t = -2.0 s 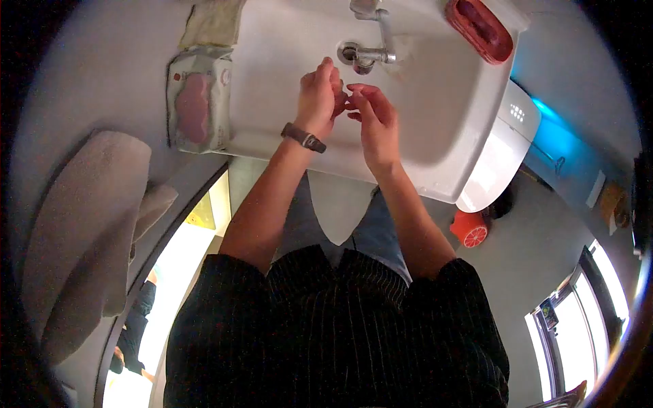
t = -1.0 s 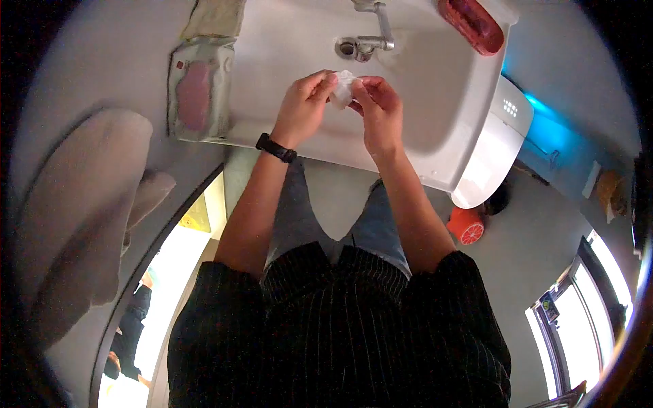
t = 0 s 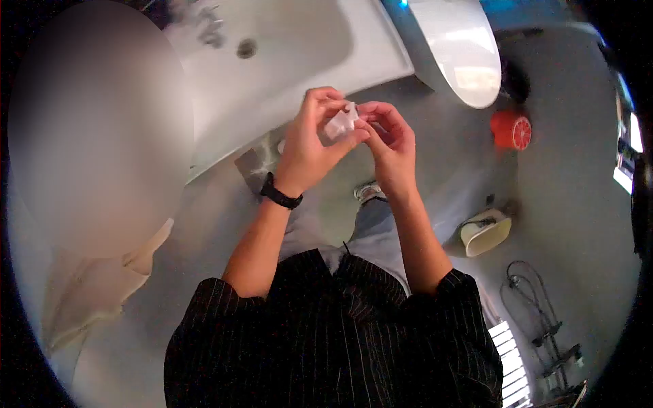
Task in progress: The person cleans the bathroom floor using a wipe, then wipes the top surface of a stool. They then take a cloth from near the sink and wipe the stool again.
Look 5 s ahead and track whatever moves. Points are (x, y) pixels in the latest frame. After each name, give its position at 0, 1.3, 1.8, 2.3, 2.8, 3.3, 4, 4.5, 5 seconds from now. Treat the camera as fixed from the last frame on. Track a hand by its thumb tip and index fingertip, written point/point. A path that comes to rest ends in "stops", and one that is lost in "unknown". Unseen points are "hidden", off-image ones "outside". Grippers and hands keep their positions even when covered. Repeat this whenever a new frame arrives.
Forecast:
white wet wipe: (342, 121) (524, 222) (522, 260) (507, 275) (503, 281) (475, 271) (451, 249) (453, 251) (445, 234)
left hand: (361, 131)/(347, 103) (528, 218)/(527, 213) (519, 262)/(519, 259) (507, 271)/(510, 269) (509, 282)/(510, 276) (485, 270)/(484, 267) (459, 245)/(460, 244) (461, 241)/(459, 243) (439, 234)/(440, 239)
right hand: (360, 121)/(361, 110) (522, 222)/(531, 216) (521, 262)/(528, 260) (505, 279)/(508, 277) (498, 282)/(495, 282) (463, 276)/(462, 275) (442, 253)/(441, 254) (442, 253)/(444, 254) (429, 236)/(429, 243)

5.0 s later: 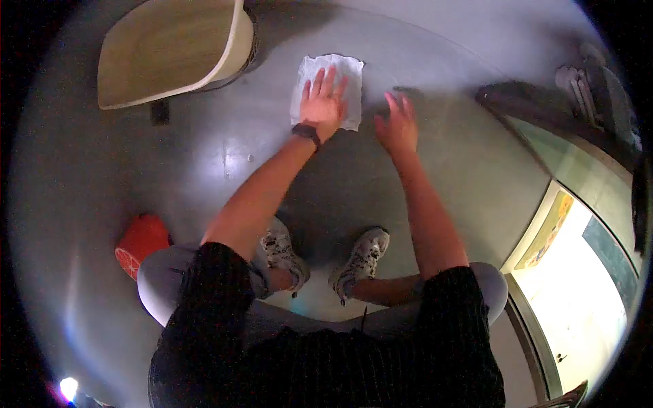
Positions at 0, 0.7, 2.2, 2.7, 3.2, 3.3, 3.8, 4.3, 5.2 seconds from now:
white wet wipe: (329, 90) (342, 42) (306, 67) (302, 29) (422, 43) (406, 32) (286, 22) (439, 78) (367, 88)
left hand: (348, 105)/(350, 83) (375, 48)/(357, 21) (337, 83)/(325, 58) (326, 35)/(318, 14) (435, 69)/(442, 52) (416, 59)/(424, 42) (314, 30)/(296, 13) (440, 108)/(451, 91) (369, 120)/(380, 93)
right hand: (378, 119)/(387, 96) (387, 160)/(419, 121) (394, 143)/(423, 102) (394, 146)/(423, 103) (394, 147)/(421, 105) (394, 147)/(422, 104) (391, 146)/(421, 106) (395, 144)/(420, 107) (391, 148)/(423, 105)

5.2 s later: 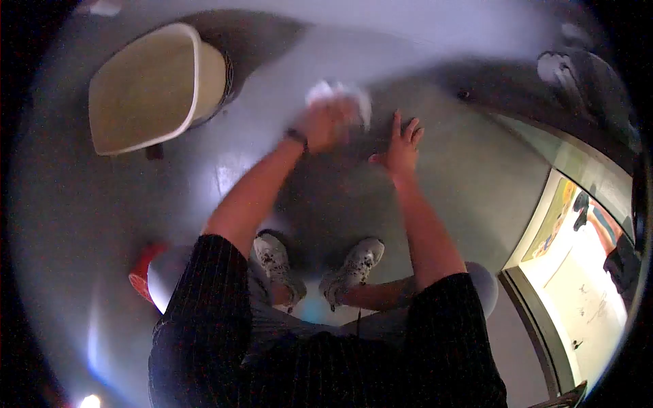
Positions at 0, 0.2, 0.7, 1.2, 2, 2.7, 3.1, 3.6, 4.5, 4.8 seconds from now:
white wet wipe: (340, 102) (305, 75) (220, 120) (305, 116) (276, 142) (269, 154) (275, 152) (265, 153) (255, 137) (263, 134)
left hand: (345, 135)/(354, 106) (336, 104)/(327, 75) (239, 134)/(226, 113) (331, 144)/(307, 113) (307, 164)/(290, 141) (244, 173)/(237, 168) (258, 179)/(258, 171) (238, 151)/(237, 142) (244, 172)/(244, 164) (264, 155)/(263, 137)
right hand: (373, 161)/(401, 112) (371, 159)/(394, 111) (372, 160)/(397, 112) (373, 158)/(397, 111) (377, 160)/(402, 114) (309, 152)/(304, 144) (296, 175)/(295, 168) (278, 129)/(281, 124) (297, 157)/(296, 152) (292, 156)/(282, 134)

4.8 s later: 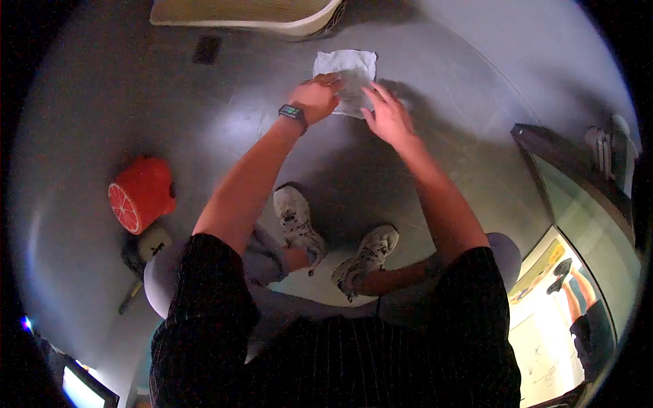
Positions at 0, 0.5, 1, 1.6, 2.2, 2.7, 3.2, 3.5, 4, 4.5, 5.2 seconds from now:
white wet wipe: (346, 79) (346, 79) (344, 82) (345, 82) (353, 45) (242, 65) (328, 91) (218, 128) (344, 96) (360, 76) (345, 123)
left hand: (336, 99)/(341, 82) (348, 108)/(356, 83) (360, 107)/(362, 74) (361, 101)/(363, 70) (375, 54)/(371, 27) (257, 62)/(238, 47) (341, 106)/(348, 86) (232, 117)/(213, 113) (343, 114)/(350, 89) (348, 100)/(350, 76) (346, 147)/(343, 123)
right hand: (366, 111)/(366, 87) (372, 114)/(372, 88) (391, 122)/(399, 91) (390, 131)/(397, 90) (390, 143)/(395, 92) (391, 142)/(395, 90) (391, 132)/(395, 94) (389, 145)/(394, 93) (357, 123)/(360, 96) (361, 108)/(362, 88) (346, 159)/(350, 137)

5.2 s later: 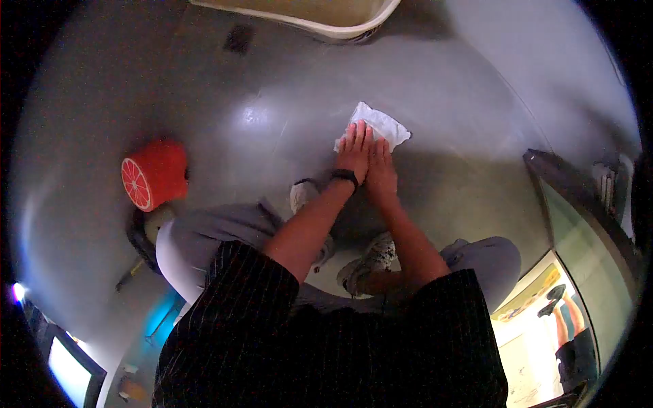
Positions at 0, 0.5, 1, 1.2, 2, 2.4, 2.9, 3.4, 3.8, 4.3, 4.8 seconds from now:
white wet wipe: (371, 128) (317, 117) (361, 117) (357, 159) (377, 117) (329, 127) (305, 131) (306, 139) (276, 131) (260, 126) (283, 167)
left hand: (369, 150)/(369, 128) (313, 137)/(308, 116) (363, 147)/(360, 120) (360, 185)/(358, 161) (368, 142)/(375, 121) (334, 147)/(329, 123) (319, 155)/(296, 133) (313, 161)/(307, 142) (289, 150)/(275, 134) (274, 142)/(258, 129) (297, 180)/(280, 170)
right hand: (368, 162)/(374, 142) (321, 141)/(316, 123) (369, 144)/(368, 124) (357, 185)/(358, 163) (372, 148)/(379, 129) (339, 149)/(335, 128) (322, 150)/(312, 135) (325, 154)/(309, 139) (287, 142)/(276, 130) (271, 136)/(258, 126) (294, 176)/(280, 167)

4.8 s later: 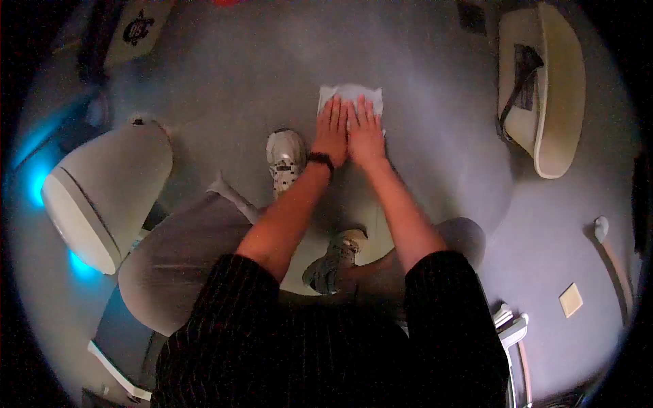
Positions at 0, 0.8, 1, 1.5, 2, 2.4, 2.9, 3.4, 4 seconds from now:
white wet wipe: (350, 106) (355, 1) (355, 12) (339, 120) (339, 141) (317, 89) (331, 14) (333, 17) (384, 70)
left hand: (345, 128)/(343, 103) (351, 24)/outside (351, 36)/(348, 4) (337, 147)/(332, 116) (335, 161)/(334, 138) (312, 109)/(307, 81) (323, 47)/(325, 5) (326, 39)/(328, 6) (375, 96)/(386, 72)
right hand: (352, 125)/(350, 103) (351, 18)/outside (352, 28)/(354, 5) (338, 141)/(338, 119) unknown

